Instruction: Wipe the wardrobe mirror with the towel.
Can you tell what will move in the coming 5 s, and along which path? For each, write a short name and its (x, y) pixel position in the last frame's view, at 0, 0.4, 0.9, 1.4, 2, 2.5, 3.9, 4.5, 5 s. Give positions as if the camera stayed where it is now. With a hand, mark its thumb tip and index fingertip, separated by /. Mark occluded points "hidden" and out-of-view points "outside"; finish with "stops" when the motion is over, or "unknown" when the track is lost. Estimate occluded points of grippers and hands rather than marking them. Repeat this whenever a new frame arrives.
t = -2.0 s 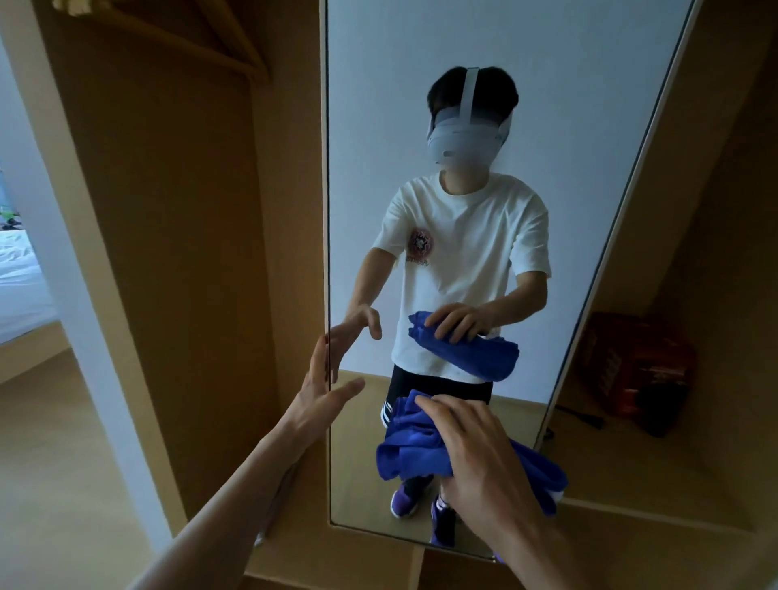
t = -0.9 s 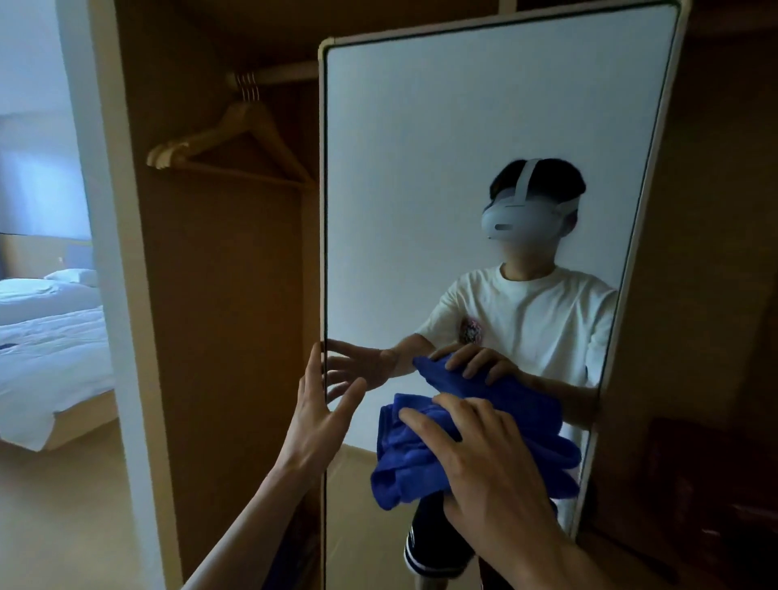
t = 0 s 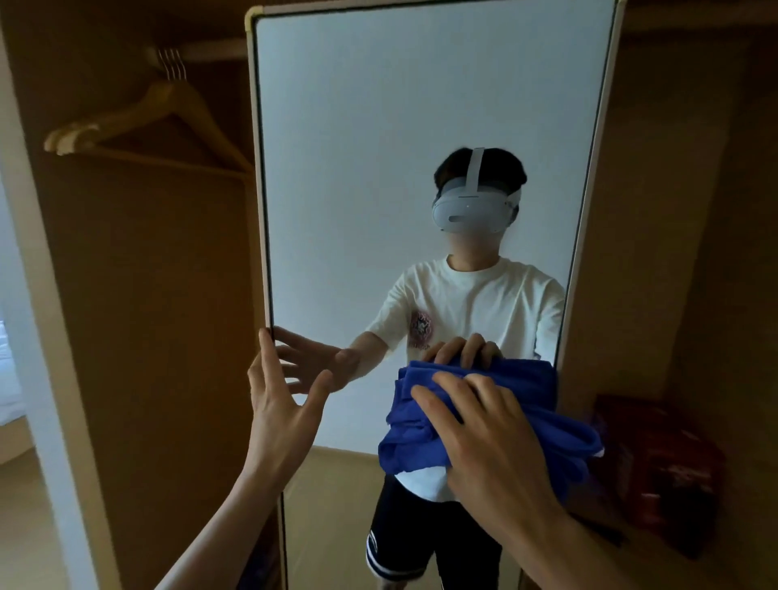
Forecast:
blue towel: (480, 435) (491, 438) (492, 447) (542, 385) (522, 369) (509, 331) (424, 396) (380, 331) (359, 133)
left hand: (331, 373)/(265, 325) (340, 360)/(276, 315) (339, 359)/(279, 315) (337, 366)/(275, 322) (340, 372)/(277, 324) (340, 376)/(274, 326) (332, 387)/(276, 329) (278, 286)/(260, 248) (247, 95)/(247, 69)
right hand: (460, 454)/(425, 395) (469, 464)/(435, 400) (467, 466)/(432, 413) (503, 384)/(473, 340) (483, 366)/(457, 330) (471, 328)/(450, 287) (392, 421)/(356, 383) (364, 352)/(329, 305) (338, 154)/(310, 83)

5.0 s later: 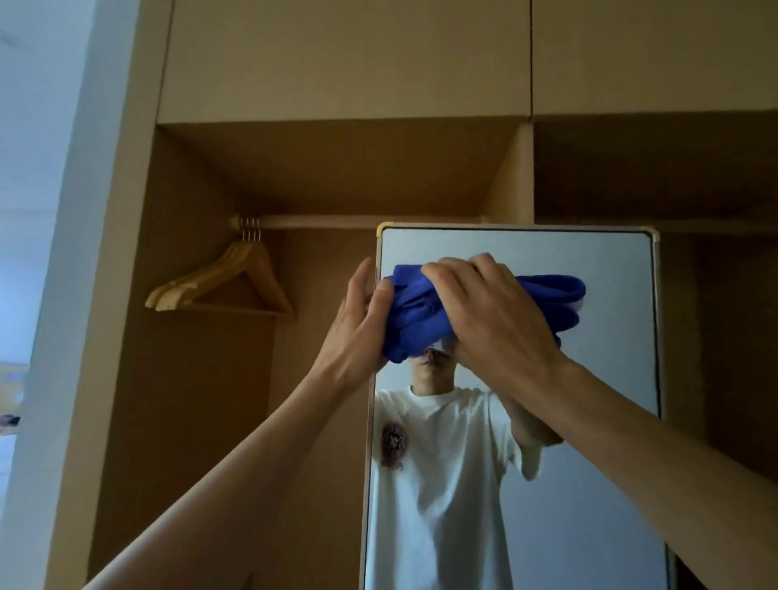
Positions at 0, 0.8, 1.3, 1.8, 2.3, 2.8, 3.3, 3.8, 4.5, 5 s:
blue towel: (474, 308) (452, 237) (450, 277) (440, 403) (432, 491) (434, 579) outside outside outside outside
left hand: (386, 278)/(372, 253) (363, 245)/(388, 264) (358, 264)/(388, 285) (348, 360)/(379, 382) (335, 432)/(373, 446) (327, 507)/(373, 531) (324, 550)/(369, 565) outside outside outside
right hand: (449, 321)/(437, 271) (420, 246)/(394, 208) (406, 296)/(390, 252) (404, 416)/(380, 371) (407, 498)/(378, 450) (401, 588)/(377, 528) outside outside outside outside

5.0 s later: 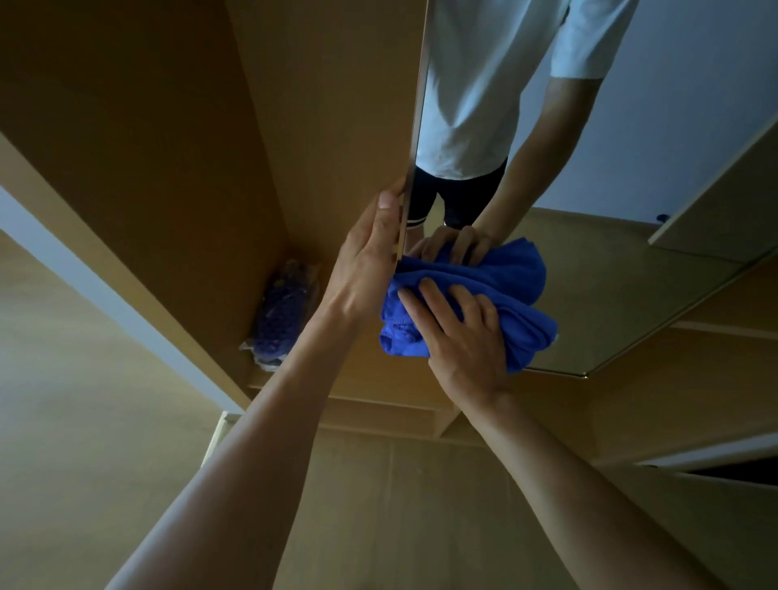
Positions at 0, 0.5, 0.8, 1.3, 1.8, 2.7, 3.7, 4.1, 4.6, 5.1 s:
blue towel: (466, 322) (441, 369) (433, 383) (496, 375) (773, 128) hidden hidden hidden hidden outside
left hand: (388, 187)/(414, 171) (384, 201)/(403, 187) (405, 214)/(412, 190) (446, 179)/(444, 125) outside unknown
right hand: (440, 311)/(416, 284) (418, 366)/(400, 337) (419, 389)/(399, 362) (474, 394)/(444, 335) (679, 197)/(687, 2) unknown

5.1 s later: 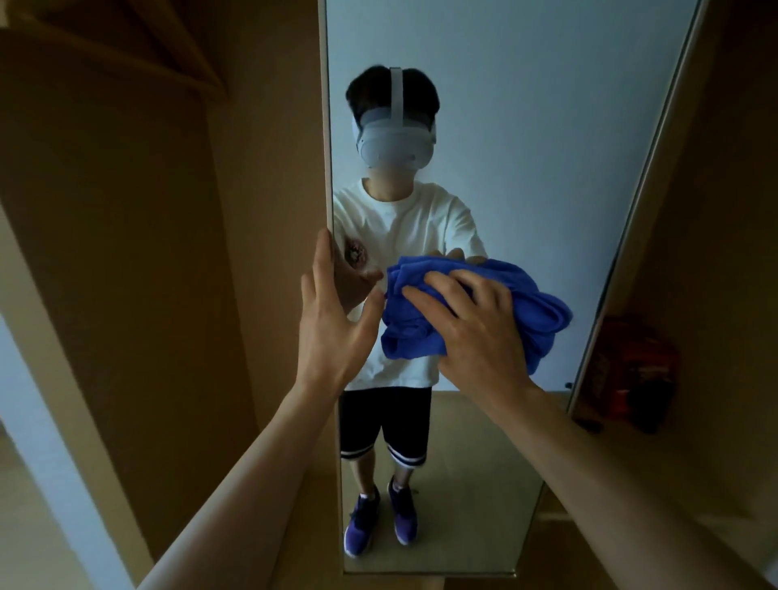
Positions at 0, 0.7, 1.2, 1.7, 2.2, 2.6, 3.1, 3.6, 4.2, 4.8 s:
blue towel: (474, 314) (456, 413) (450, 463) (443, 516) (436, 566) outside outside (457, 582) (494, 423) (562, 233)
left hand: (378, 290)/(324, 233) (367, 361)/(322, 318) (366, 424)/(344, 401) (363, 461)/(342, 436) (364, 506)/(341, 478) (361, 516)/(340, 488) (377, 533)/(350, 506) (374, 495)/(333, 454) (375, 381)/(362, 335) (408, 212)/(322, 156)
right hand: (437, 329)/(415, 285) (425, 422)/(406, 384) (423, 461)/(403, 433) (420, 513)/(400, 489) (413, 569)/(395, 541) outside/(392, 565) outside outside/(411, 558) (482, 438)/(441, 385) (540, 259)/(501, 197)

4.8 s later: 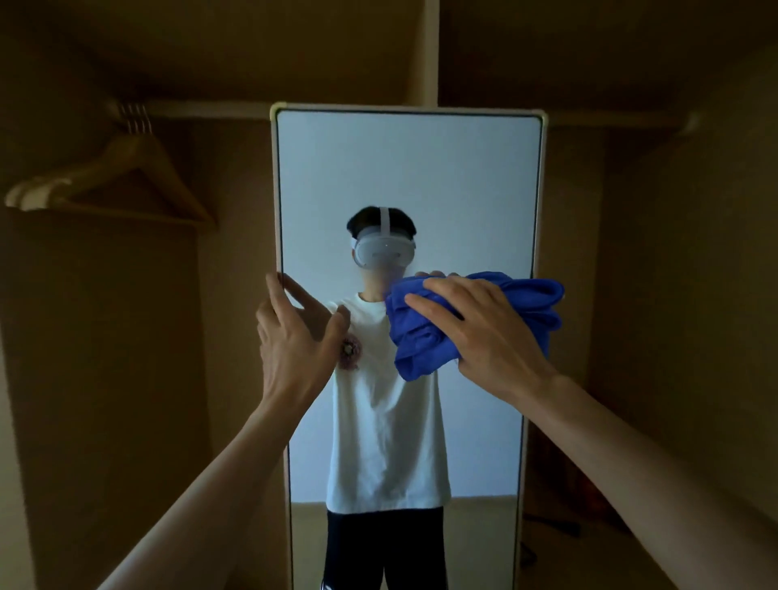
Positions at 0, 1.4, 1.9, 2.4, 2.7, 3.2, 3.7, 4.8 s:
blue towel: (472, 322) (507, 129) (503, 153) (495, 212) (494, 242) (490, 308) (484, 410) outside
left hand: (347, 310)/(276, 269) (355, 192)/(271, 155) (356, 218)/(276, 179) (357, 232)/(287, 191) (367, 254)/(318, 202) (440, 349)/(420, 287) (437, 447)/(416, 387) outside/(413, 568)
right hand: (460, 343)/(419, 296) (474, 155)/(449, 104) (466, 175)/(443, 132) (456, 238)/(439, 192) (457, 260)/(440, 221) (460, 315)/(434, 287) (462, 426)/(429, 388) outside/(427, 562)

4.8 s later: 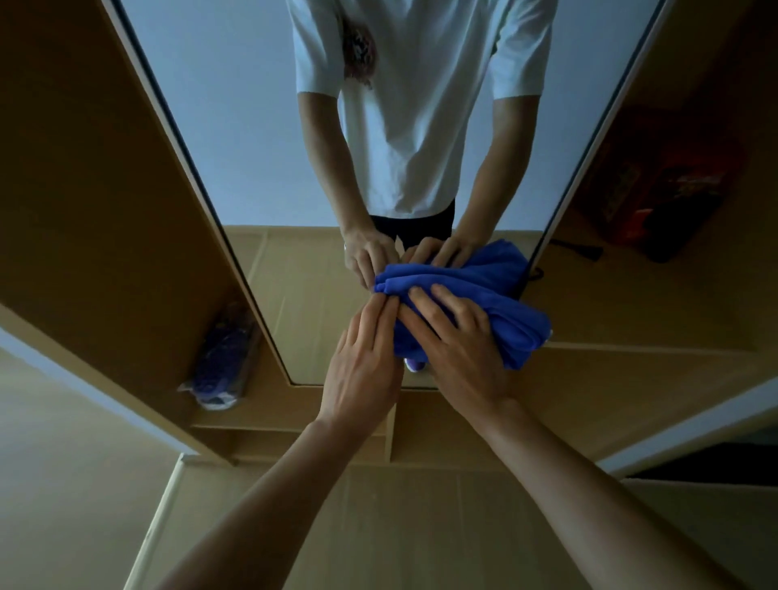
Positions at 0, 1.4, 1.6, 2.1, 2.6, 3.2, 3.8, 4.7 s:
blue towel: (462, 324) (453, 430) (481, 408) (628, 260) outside hidden hidden hidden
left hand: (394, 350)/(390, 298) (408, 451)/(405, 390) (432, 429)/(423, 357) (527, 297)/(530, 189) outside unknown
right hand: (426, 332)/(408, 293) (424, 439)/(412, 408) (453, 412)/(436, 370) (562, 271)/(543, 185) unknown

